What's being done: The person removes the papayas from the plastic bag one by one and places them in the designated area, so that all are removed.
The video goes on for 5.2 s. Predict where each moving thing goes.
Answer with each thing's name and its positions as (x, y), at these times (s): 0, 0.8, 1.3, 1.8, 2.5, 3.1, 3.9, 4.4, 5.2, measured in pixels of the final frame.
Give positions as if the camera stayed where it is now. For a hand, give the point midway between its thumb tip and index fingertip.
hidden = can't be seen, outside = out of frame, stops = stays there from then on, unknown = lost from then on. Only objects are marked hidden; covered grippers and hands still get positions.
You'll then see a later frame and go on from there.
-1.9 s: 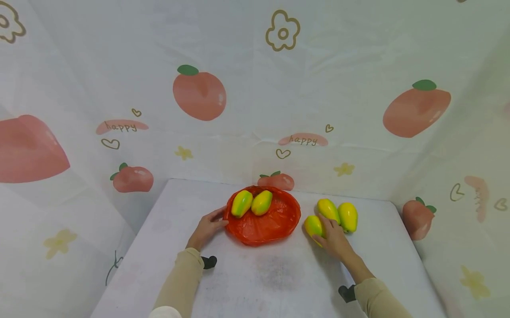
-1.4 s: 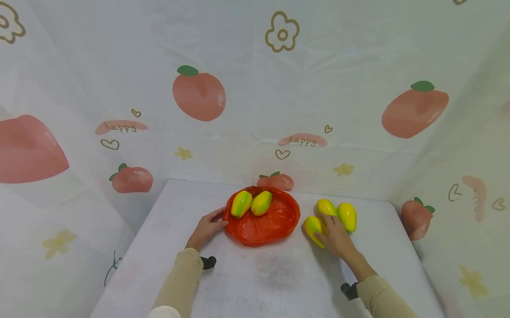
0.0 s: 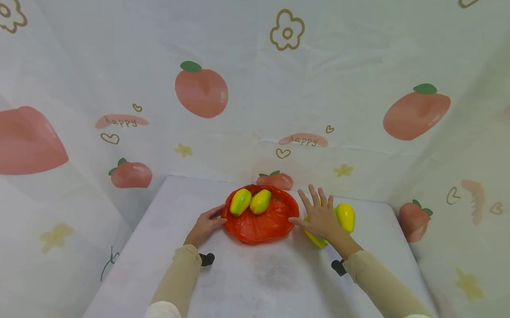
right hand: (293, 206) (280, 201) (270, 201) (264, 200) (256, 203) (252, 204) (250, 206) (254, 209) (253, 211)

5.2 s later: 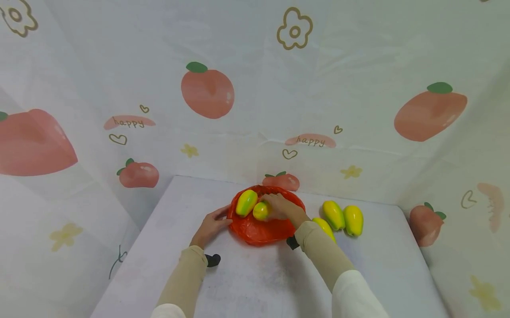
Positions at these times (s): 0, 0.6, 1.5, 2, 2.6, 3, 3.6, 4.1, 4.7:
yellow-green papaya: (262, 211) (264, 206) (271, 206) (279, 205) (300, 208) (319, 213) (342, 223) (349, 232) (351, 239)
right hand: (259, 212) (259, 206) (265, 206) (274, 205) (295, 207) (314, 213) (340, 224) (347, 232) (349, 239)

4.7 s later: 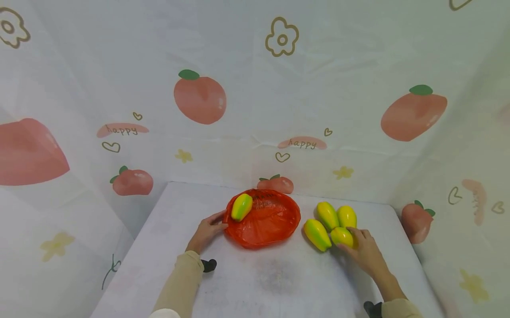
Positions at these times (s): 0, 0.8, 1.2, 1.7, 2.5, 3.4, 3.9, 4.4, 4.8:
right hand: (342, 239) (340, 240) (341, 239) (344, 226) (328, 208) (305, 201) (292, 200) (280, 197) (270, 198)

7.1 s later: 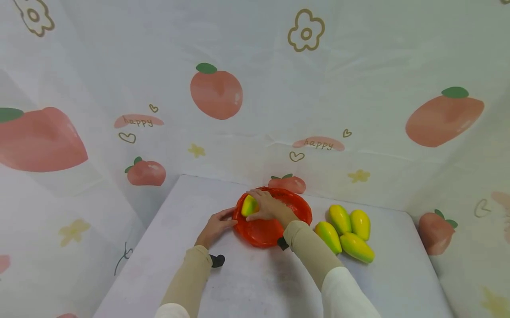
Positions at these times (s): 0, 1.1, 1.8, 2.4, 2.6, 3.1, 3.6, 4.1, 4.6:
yellow-green papaya: (250, 206) (255, 211) (255, 212) (257, 205) (258, 202) (268, 194) (279, 191) (289, 193) (302, 194)
right hand: (244, 206) (253, 212) (253, 213) (256, 206) (258, 204) (267, 195) (278, 193) (285, 195) (302, 196)

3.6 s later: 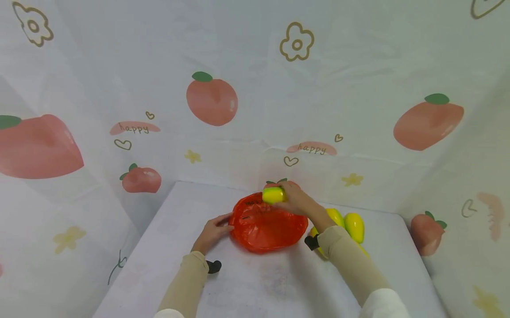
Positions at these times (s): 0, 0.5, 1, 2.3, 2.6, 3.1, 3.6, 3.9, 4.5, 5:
yellow-green papaya: (274, 195) (284, 197) (297, 198) (330, 207) (343, 210) (361, 217) (371, 225) (374, 231) (373, 236) (370, 242)
right hand: (273, 197) (280, 198) (296, 199) (331, 208) (344, 212) (363, 219) (374, 229) (376, 234) (377, 239) (374, 245)

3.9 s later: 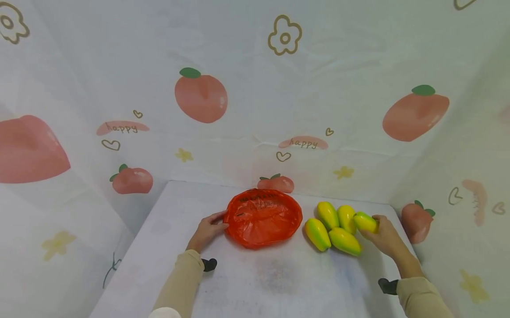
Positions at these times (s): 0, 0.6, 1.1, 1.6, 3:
yellow-green papaya: (366, 223) (365, 227) (363, 233) (362, 234) (356, 239)
right hand: (369, 225) (369, 230) (366, 236) (365, 236) (357, 238)

